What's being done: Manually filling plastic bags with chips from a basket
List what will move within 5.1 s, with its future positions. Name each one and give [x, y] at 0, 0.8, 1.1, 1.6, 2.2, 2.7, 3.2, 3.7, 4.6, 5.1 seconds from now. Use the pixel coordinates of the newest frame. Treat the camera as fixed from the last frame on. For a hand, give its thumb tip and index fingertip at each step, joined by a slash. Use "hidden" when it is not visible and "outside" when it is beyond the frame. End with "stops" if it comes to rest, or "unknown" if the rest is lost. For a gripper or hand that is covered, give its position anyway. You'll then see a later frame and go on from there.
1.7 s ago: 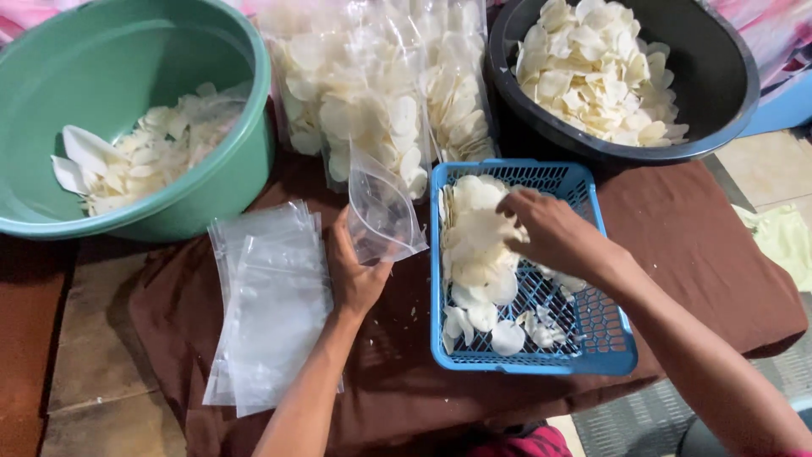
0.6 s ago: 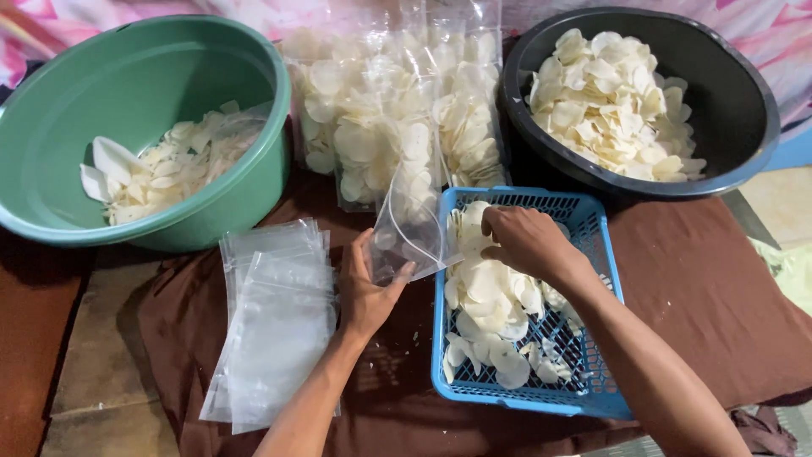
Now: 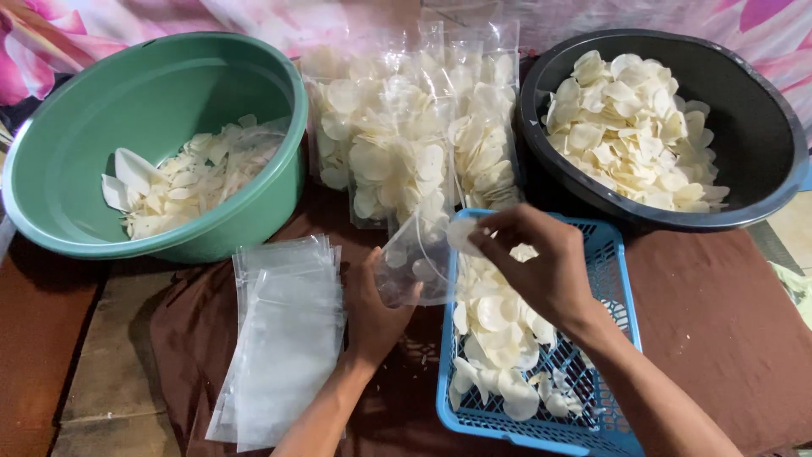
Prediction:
clear plastic zip bag: [416, 258] [426, 268] [412, 256] [417, 275] [417, 269] [408, 249] [414, 246] [414, 252] [373, 223] [406, 235]
round white chip: [463, 235] [387, 268] [384, 270] [410, 284] [396, 276] [383, 274] [382, 275] [386, 274] hidden hidden
left hand: [418, 283]/[380, 249] [422, 281]/[380, 238] [427, 286]/[374, 244] [433, 306]/[400, 286] [431, 302]/[388, 264] [424, 285]/[380, 243] [432, 291]/[381, 239] [427, 285]/[381, 235] [393, 258]/[355, 230] [411, 286]/[367, 241]
right hand: [473, 236]/[482, 221] [476, 277]/[455, 260] [456, 256]/[438, 255] [451, 300]/[490, 310] [455, 280]/[463, 289] [488, 314]/[471, 267] [489, 240]/[494, 236] [490, 206]/[493, 193] [497, 192]/[491, 194] [503, 268]/[508, 255]

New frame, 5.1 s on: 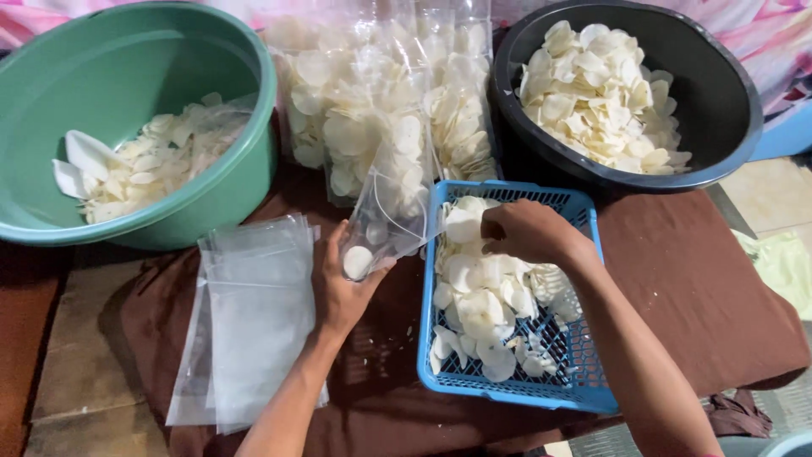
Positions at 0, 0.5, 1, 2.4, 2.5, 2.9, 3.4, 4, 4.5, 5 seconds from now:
clear plastic zip bag: [391, 216] [394, 233] [395, 235] [371, 230] [378, 228] [390, 234] [393, 237] stops
round white chip: [463, 226] [441, 205] hidden hidden hidden hidden hidden hidden hidden hidden
right hand: [488, 245]/[492, 232] [456, 193]/[460, 176] [464, 235]/[463, 222] [464, 224]/[464, 191] [468, 237]/[464, 203] [467, 193]/[474, 143] [461, 195]/[459, 164] [476, 217]/[473, 208] [469, 195]/[483, 162] [463, 226]/[460, 197]

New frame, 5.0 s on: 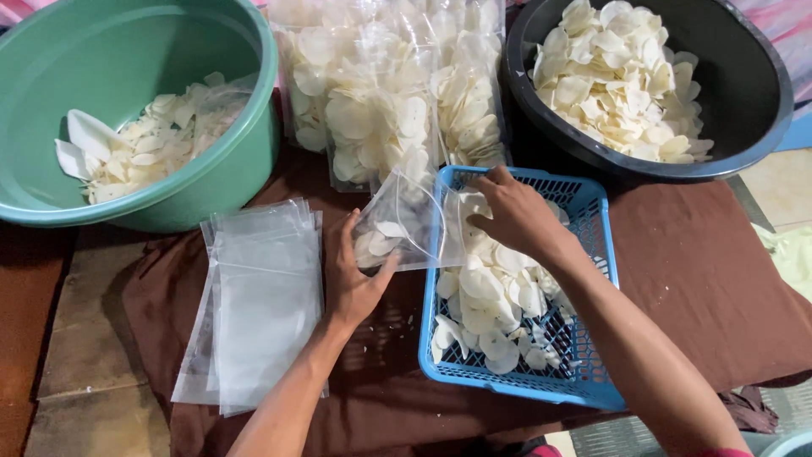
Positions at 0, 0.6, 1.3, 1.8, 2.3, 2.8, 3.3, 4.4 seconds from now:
clear plastic zip bag: [406, 226] [403, 227] [351, 267] [406, 228] [409, 232] [362, 248] [402, 211] [411, 227]
round white chip: hidden hidden hidden [462, 180] [453, 199] hidden hidden hidden
left hand: [396, 256]/[362, 213] [401, 257]/[362, 211] [394, 256]/[351, 207] [408, 268]/[369, 216] [413, 273]/[381, 216] [400, 271]/[365, 221] [412, 266]/[370, 215] [412, 272]/[373, 221]
right hand: [473, 217]/[471, 187] [501, 173]/[500, 183] [466, 225]/[460, 194] [461, 200]/[472, 178] [463, 212]/[446, 158] [469, 195]/[469, 173] [485, 231]/[488, 203] [489, 254]/[482, 215]

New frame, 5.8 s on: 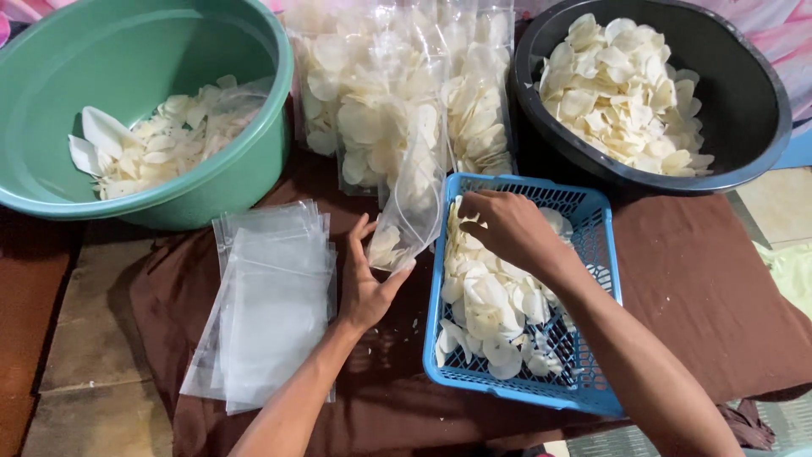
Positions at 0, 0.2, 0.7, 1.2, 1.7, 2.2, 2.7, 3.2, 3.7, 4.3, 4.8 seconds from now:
clear plastic zip bag: [409, 209] [407, 216] [410, 226] [411, 221] [419, 220] [416, 223] [415, 225] [415, 222] [417, 220] [417, 228] [418, 204]
round white chip: hidden hidden hidden hidden hidden [495, 165] [488, 180] hidden hidden hidden hidden
left hand: [416, 268]/[371, 217] [415, 270]/[372, 220] [418, 268]/[381, 218] [413, 265]/[378, 217] [414, 265]/[381, 221] [419, 267]/[383, 218] [418, 264]/[383, 217] [415, 268]/[382, 220] [415, 265]/[381, 219] [421, 270]/[385, 218] [410, 253]/[391, 218]
right hand: [469, 225]/[470, 216] [478, 210]/[480, 205] [506, 192]/[510, 217] [486, 187]/[498, 207] [489, 252]/[507, 246] [510, 166]/[512, 149] [504, 174]/[513, 168] [488, 181]/[484, 170] [468, 224]/[480, 185] [476, 231]/[455, 149] [451, 224]/[458, 152]

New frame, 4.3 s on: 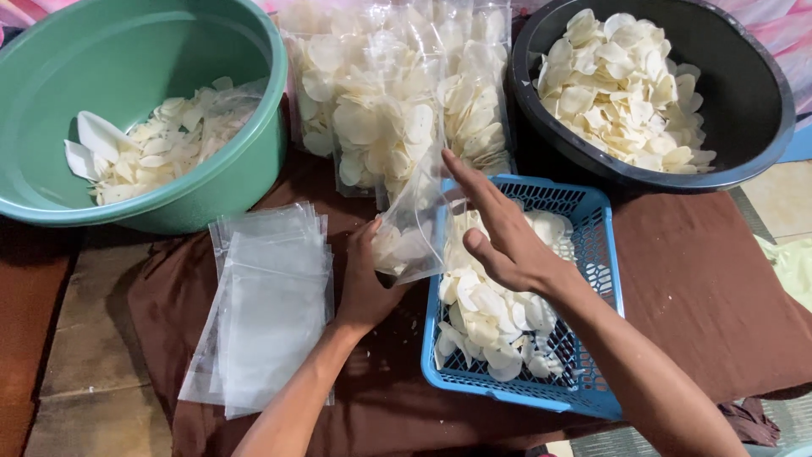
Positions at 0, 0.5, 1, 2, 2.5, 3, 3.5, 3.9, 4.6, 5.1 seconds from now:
clear plastic zip bag: [411, 228] [412, 204] [357, 229] [371, 221] [375, 220] [401, 229] [409, 232] [367, 263] [403, 223] [412, 232]
round white chip: hidden hidden hidden hidden [480, 238] [481, 199] hidden hidden hidden hidden
round white chip with dark specks: hidden hidden hidden hidden hidden hidden hidden hidden [465, 172] [463, 203]
left hand: [416, 271]/[379, 218] [404, 253]/[385, 219] [412, 268]/[391, 241] [410, 260]/[380, 240] [407, 261]/[383, 240] [402, 261]/[379, 234] [395, 261]/[377, 226] [401, 265]/[386, 230] stops
right hand: [467, 232]/[447, 148] [444, 225]/[450, 152] [427, 258]/[405, 222] [485, 258]/[485, 221] [482, 215]/[483, 199] [472, 224]/[489, 182] [429, 238]/[447, 171] [465, 193]/[473, 175] [484, 175]/[489, 151] [482, 187]/[469, 200]

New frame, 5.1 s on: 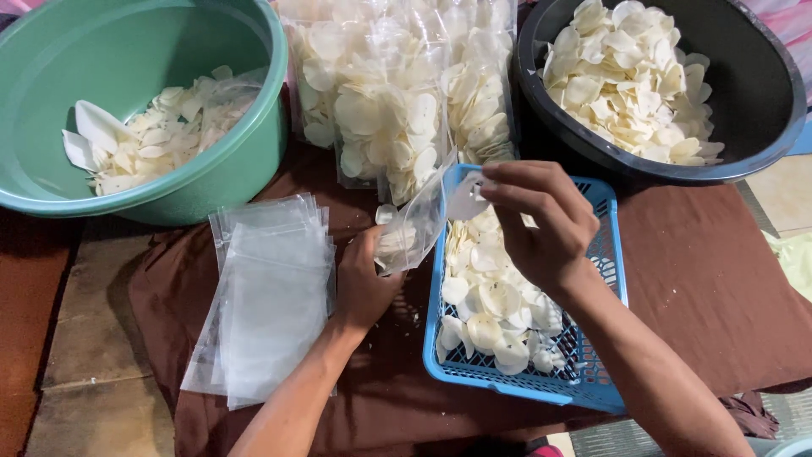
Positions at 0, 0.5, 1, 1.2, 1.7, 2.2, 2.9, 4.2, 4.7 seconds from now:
clear plastic zip bag: [414, 226] [400, 217] [397, 214] [395, 216] [403, 218] [411, 239] [397, 221] [409, 236] [382, 215]
round white chip with dark specks: [467, 197] [401, 215] hidden hidden hidden hidden hidden hidden hidden
left hand: [406, 259]/[388, 230] [405, 254]/[380, 225] [404, 256]/[379, 236] [405, 256]/[380, 234] [405, 258]/[381, 232] [396, 274]/[384, 231] [404, 259]/[376, 235] [400, 267]/[385, 236] [402, 254]/[378, 239]
right hand: [487, 180]/[473, 193] [469, 182]/[453, 168] [462, 221]/[466, 210] [476, 223]/[473, 206] [481, 185]/[472, 177] [465, 209]/[443, 194] [491, 205]/[491, 203] [469, 206]/[436, 204] [476, 217]/[471, 193]

